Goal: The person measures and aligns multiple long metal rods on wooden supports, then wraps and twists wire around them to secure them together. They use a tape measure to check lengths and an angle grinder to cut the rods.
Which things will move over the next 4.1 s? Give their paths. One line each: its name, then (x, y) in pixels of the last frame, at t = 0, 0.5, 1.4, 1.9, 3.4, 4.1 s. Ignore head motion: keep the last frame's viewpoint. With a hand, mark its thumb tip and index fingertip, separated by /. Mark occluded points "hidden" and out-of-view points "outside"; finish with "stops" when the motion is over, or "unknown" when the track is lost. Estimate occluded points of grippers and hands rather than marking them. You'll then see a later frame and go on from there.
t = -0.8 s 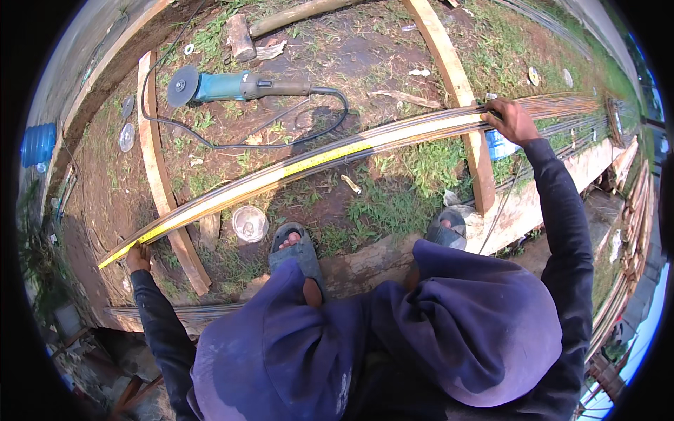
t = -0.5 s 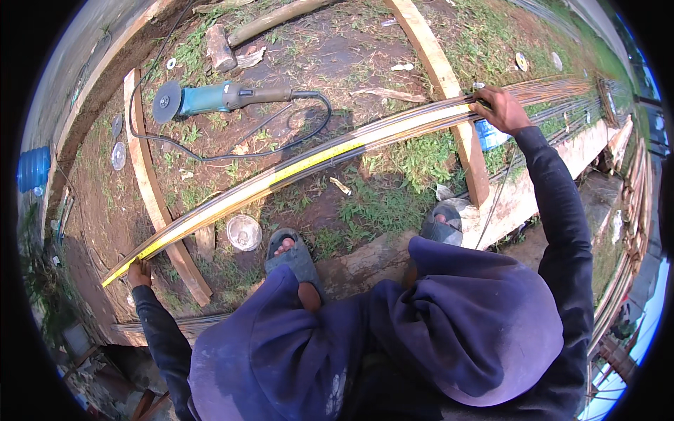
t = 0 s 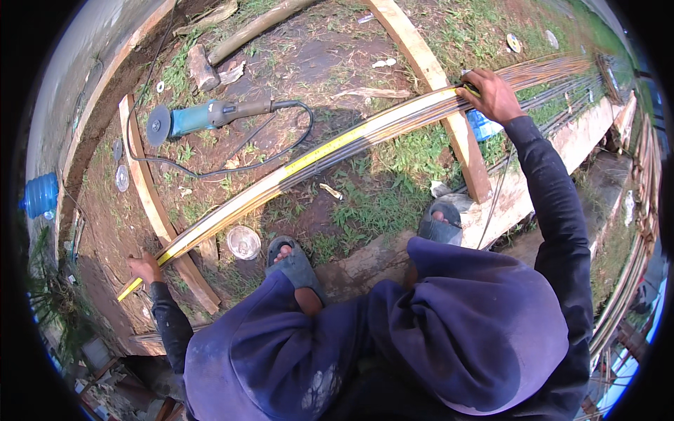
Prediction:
yellow and black tape measure: (468, 86) (473, 87) (461, 87) (372, 66) (398, 70) (412, 61)
left hand: (145, 244)/(136, 250) (327, 139)/(315, 117) (374, 134)/(356, 97) (394, 141)/(393, 104) (385, 139)/(373, 111) (383, 137)/(370, 115)
right hand: (465, 91)/(471, 81) (464, 92)/(470, 82) (446, 90)/(453, 80) (349, 54)/(370, 56) (390, 74)/(391, 67) (413, 57)/(418, 48)

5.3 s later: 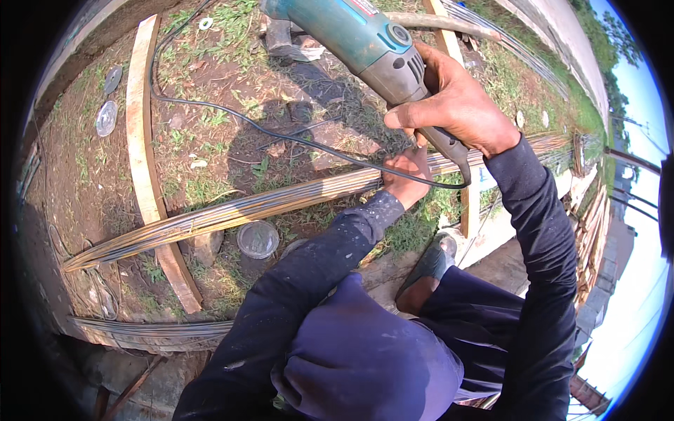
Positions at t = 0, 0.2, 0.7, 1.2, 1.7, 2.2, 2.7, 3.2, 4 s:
teal and grey angle grinder: (358, 44) (484, 93) (484, 249) (455, 244) (429, 235) (430, 231) (430, 226) stops
left hand: (420, 167)/(415, 154) (415, 164)/(403, 147) (410, 167)/(394, 144) (411, 164)/(396, 137) (379, 162)/(371, 152) (360, 188)/(353, 177) (356, 188)/(351, 179) (353, 190)/(346, 179) (352, 190)/(343, 178)
right hand: (382, 118)/(377, 68) (502, 178)/(510, 143) (475, 316)/(491, 303) (447, 303)/(460, 298) (430, 296)/(446, 288) (428, 295)/(443, 289) (431, 289)/(445, 284) (431, 287)/(445, 282) (430, 287)/(443, 278)

